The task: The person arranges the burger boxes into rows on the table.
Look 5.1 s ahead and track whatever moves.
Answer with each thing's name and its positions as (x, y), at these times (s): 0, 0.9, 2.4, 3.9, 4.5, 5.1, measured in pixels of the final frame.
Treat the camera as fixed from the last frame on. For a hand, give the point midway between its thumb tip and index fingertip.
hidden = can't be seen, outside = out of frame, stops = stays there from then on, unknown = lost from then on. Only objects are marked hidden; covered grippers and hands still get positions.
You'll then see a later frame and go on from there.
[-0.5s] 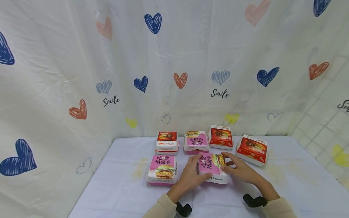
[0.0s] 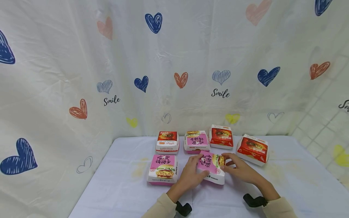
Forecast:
pink burger box: (210, 167) (209, 167) (205, 169) stops
left hand: (211, 163) (207, 162) (205, 163) (192, 132) (196, 134) (199, 140)
right hand: (226, 162) (226, 165) (220, 166) (223, 152) (211, 135) (205, 133)

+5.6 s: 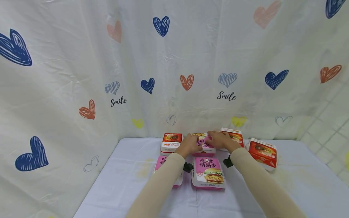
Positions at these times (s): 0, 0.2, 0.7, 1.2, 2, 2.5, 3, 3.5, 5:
right hand: (211, 137) (212, 138) (213, 138) (215, 139) (215, 142) (217, 143) (218, 143) (217, 142) (213, 141)

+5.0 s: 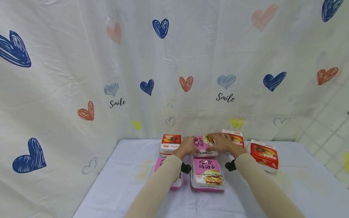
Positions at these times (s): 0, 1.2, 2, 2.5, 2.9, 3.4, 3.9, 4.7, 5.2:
left hand: (203, 146) (200, 144) (203, 144) (205, 145) (203, 146) (202, 146) (201, 145) (202, 144) (219, 137)
right hand: (212, 142) (214, 144) (215, 145) (215, 146) (215, 146) (215, 147) (215, 148) (218, 147) (243, 141)

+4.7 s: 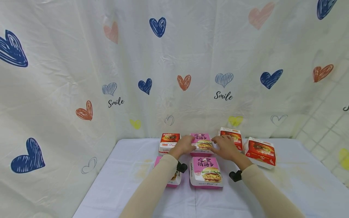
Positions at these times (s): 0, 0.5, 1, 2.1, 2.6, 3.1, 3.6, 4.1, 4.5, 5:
red and white burger box: (261, 153) (261, 153) (261, 153) (261, 153) (262, 156) (260, 161) (257, 163) (260, 163) (261, 167) (259, 170)
left hand: (200, 143) (217, 135) (241, 139) (262, 159) (264, 163) (262, 167) (258, 168) (257, 168) (257, 168) (253, 168)
right hand: (216, 145) (241, 138) (279, 146) (278, 149) (280, 154) (277, 159) (275, 160) (274, 151) (274, 156) (274, 159)

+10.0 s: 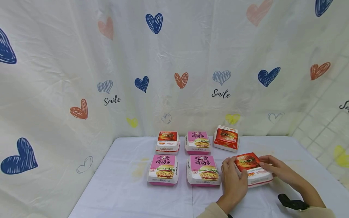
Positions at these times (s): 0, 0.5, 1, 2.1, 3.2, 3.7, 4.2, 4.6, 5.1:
left hand: (247, 163) (246, 162) (244, 162) (235, 127) (229, 138) (232, 140) (233, 142) stops
right hand: (265, 162) (262, 161) (262, 161) (258, 139) (242, 137) (244, 139) (247, 140) (244, 136) (245, 139)

